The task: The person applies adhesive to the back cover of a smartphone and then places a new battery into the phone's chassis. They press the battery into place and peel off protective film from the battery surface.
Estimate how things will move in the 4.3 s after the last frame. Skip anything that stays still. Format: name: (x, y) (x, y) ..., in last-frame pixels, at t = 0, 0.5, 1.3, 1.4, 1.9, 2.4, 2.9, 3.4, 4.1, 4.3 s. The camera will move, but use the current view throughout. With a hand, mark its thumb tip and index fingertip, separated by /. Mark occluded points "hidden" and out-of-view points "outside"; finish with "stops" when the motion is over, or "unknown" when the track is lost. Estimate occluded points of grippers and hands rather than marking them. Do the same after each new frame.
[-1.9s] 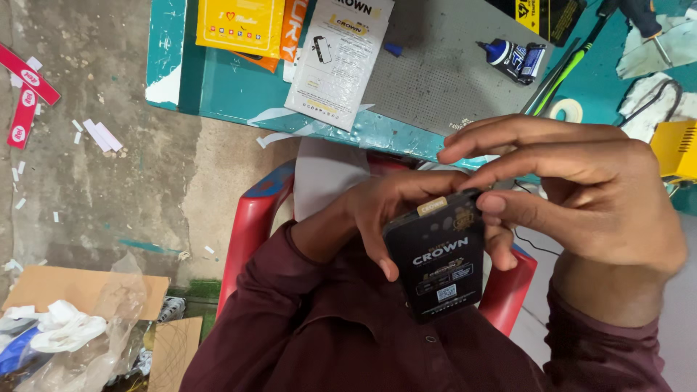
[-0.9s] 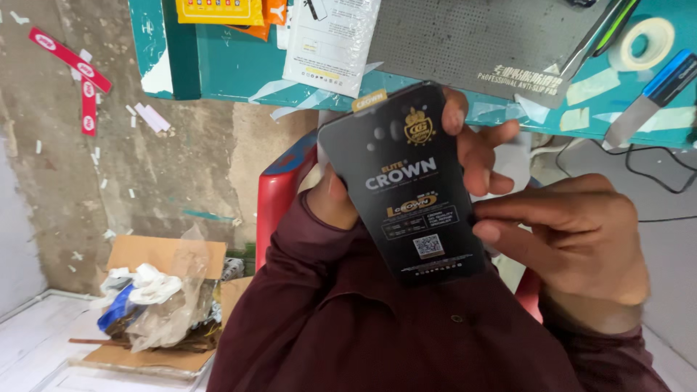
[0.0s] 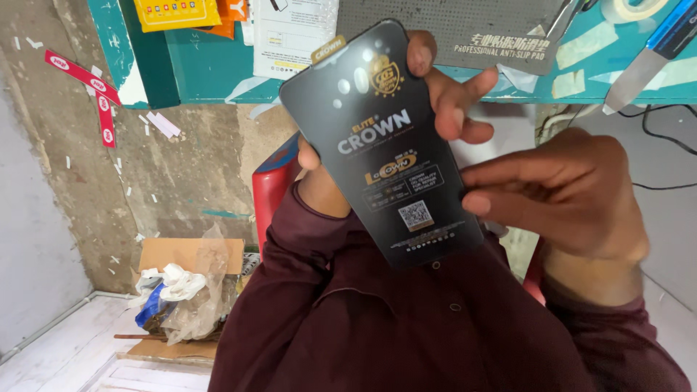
opened smartphone with Crown screen film: (379, 147) (479, 134) (601, 124) (632, 112) outside outside outside outside outside outside
white Crown envelope: (292, 33) (292, 33) (292, 33) (292, 33) (292, 33) outside outside outside outside outside
left hand: (301, 176)/(417, 69) (369, 161)/(514, 38) (422, 32)/outside outside outside outside outside outside (345, 8)/outside outside
right hand: (482, 200)/(473, 181) (583, 168)/(460, 163) (643, 201)/(533, 171) (668, 193)/(579, 141) outside outside/(659, 78) (657, 92)/(583, 46) (482, 33)/outside (459, 41)/outside (454, 42)/outside

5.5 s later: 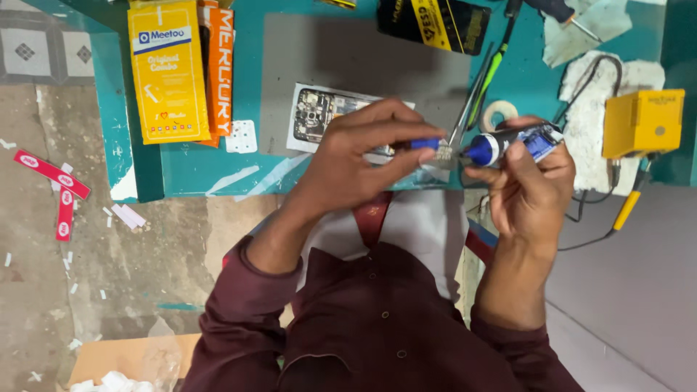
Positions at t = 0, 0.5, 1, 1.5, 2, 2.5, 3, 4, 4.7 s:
blue and black glue tube: (516, 145) (571, 273) (575, 311) (576, 311) (574, 308) (570, 304) (568, 304) (563, 306) (562, 294)
small blue glue cap: (425, 144) (436, 262) (450, 294) (450, 293) (448, 289) (446, 287) (446, 287) (443, 282) (473, 276)
left hand: (427, 156)/(440, 132) (454, 274)/(454, 253) (471, 308)/(472, 291) (472, 309)/(473, 288) (471, 303)/(469, 283) (470, 301)/(469, 282) (468, 301)/(469, 280) (456, 289)/(465, 282) (462, 282)/(487, 270)
right hand: (516, 141)/(514, 119) (567, 271)/(576, 239) (571, 310)/(580, 268) (570, 307)/(582, 268) (566, 305)/(582, 268) (563, 302)/(578, 266) (563, 300)/(575, 263) (554, 300)/(570, 266) (546, 285)/(570, 259)

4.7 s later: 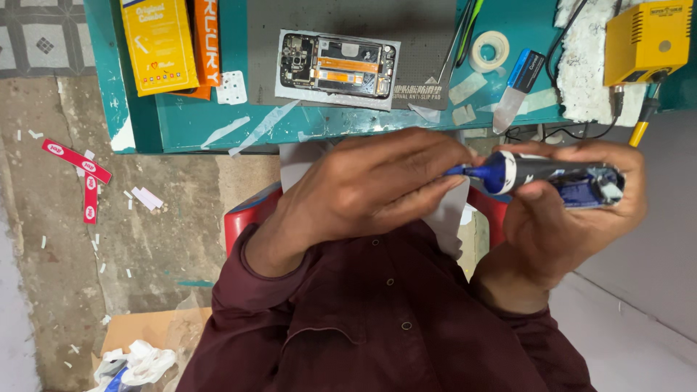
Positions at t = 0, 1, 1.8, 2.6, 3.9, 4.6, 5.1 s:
opened smartphone with Crown screen film: (338, 65) (338, 65) (338, 65) (351, 55) (354, 50) (361, 45) (394, 33)
white Crown envelope: (334, 98) (334, 98) (334, 98) (358, 87) (349, 79) (354, 75) (376, 59)
blue and black glue tube: (550, 180) (484, 106) (428, 109) hidden outside stops
small blue glue cap: (455, 171) (433, 100) (386, 108) hidden hidden hidden hidden
yellow Meetoo envelope: (159, 41) (159, 41) (159, 41) (159, 41) (168, 52) (248, 34) (291, 50)
left hand: (445, 179)/(465, 150) (400, 118)/(426, 97) (369, 132)/(379, 96) (332, 98)/(297, 11) (234, 69)/(198, 41) (316, 74)/(294, 49) (329, 95)/(304, 46)
right hand: (536, 181)/(564, 160) (470, 103)/(485, 91) (418, 112)/(430, 96) (392, 107)/(403, 12) (379, 97)/outside (384, 90)/outside (412, 78)/outside

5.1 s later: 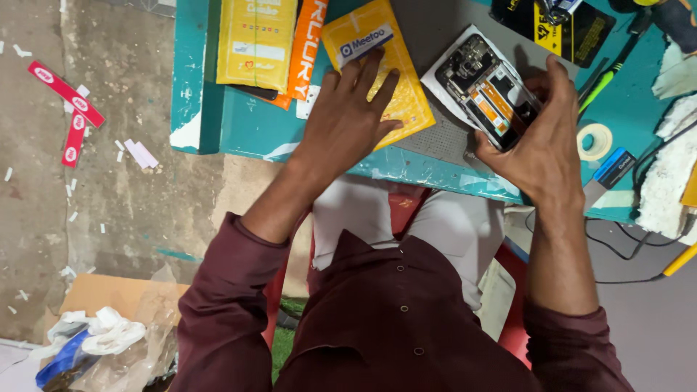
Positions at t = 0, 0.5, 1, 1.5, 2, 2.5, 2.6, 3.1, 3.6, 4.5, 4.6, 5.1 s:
opened smartphone with Crown screen film: (488, 91) (467, 85) (439, 98) (438, 101) (448, 89) (444, 77) (442, 75) (440, 73) (430, 70) (428, 68) (428, 68) (423, 63)
white Crown envelope: (454, 103) (434, 103) (416, 119) (420, 126) (430, 117) (431, 109) (425, 107) stops
yellow Meetoo envelope: (378, 72) (404, 74) (407, 127) (421, 139) (422, 123) (424, 112) (416, 109) stops
left hand: (396, 127)/(391, 70) (380, 86)/(375, 18) (388, 126)/(385, 79) (387, 121)/(378, 90) (393, 109)/(386, 76) (405, 99)/(400, 40) (406, 94)/(410, 38) (405, 92)/(409, 43) (407, 93)/(397, 26) (411, 90)/(394, 26) (411, 92)/(395, 29) (411, 87)/(405, 34)
right hand: (483, 136)/(557, 66) (465, 130)/(540, 51) (435, 154)/(499, 68) (434, 169)/(498, 64) (463, 150)/(512, 45) (447, 147)/(478, 59) (442, 144)/(468, 64) (438, 137)/(459, 87) (433, 132)/(455, 72) (437, 119)/(450, 88) (438, 113)/(447, 85) (432, 101)/(433, 81)

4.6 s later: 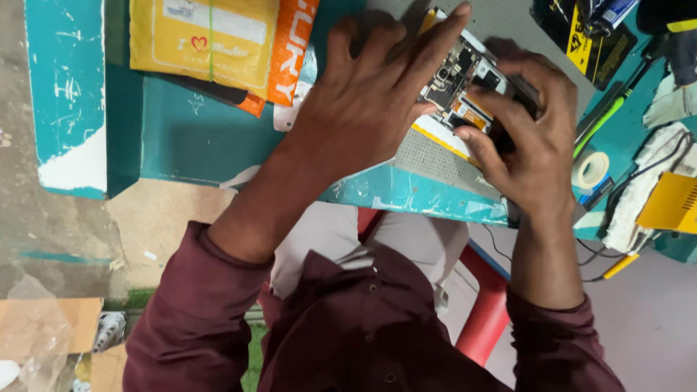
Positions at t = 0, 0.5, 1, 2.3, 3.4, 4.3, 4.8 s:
left hand: (429, 104)/(446, 18) (430, 97)/(451, 24) (430, 114)/(450, 37) (434, 110)/(446, 35) (434, 104)/(455, 22) (426, 99)/(442, 30) (433, 105)/(452, 23)
right hand: (452, 133)/(472, 99) (449, 117)/(462, 96) (458, 118)/(466, 102) (464, 111)/(460, 110) (488, 96)/(471, 101) (464, 112)/(452, 107) (462, 116)/(454, 109)

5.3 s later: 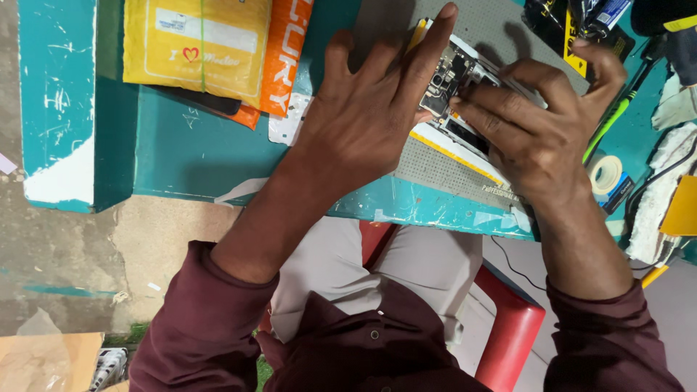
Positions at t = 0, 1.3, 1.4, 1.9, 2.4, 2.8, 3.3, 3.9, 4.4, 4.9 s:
opened smartphone with Crown screen film: (466, 93) (447, 87) (453, 85) (472, 114) (472, 114) (472, 114) (472, 114) (472, 114) (479, 97) (471, 99)
blue and black glue tube: (601, 15) (601, 15) (601, 15) outside outside outside hidden hidden hidden hidden
grey phone battery with yellow edge: hidden hidden hidden outside (530, 20) (562, 137) (394, 250) (388, 271) (388, 143) (420, 174)
left hand: (425, 107)/(420, 38) (419, 100)/outside (418, 92)/outside outside unknown
right hand: (475, 114)/(458, 102) (445, 116)/(452, 113) (454, 113)/(451, 105) (638, 43)/(657, 7) (681, 17)/outside (564, 140)/(581, 115) (408, 251)/(420, 229) (420, 273)/(435, 249) (459, 186)/(480, 125) (455, 192)/(468, 124)

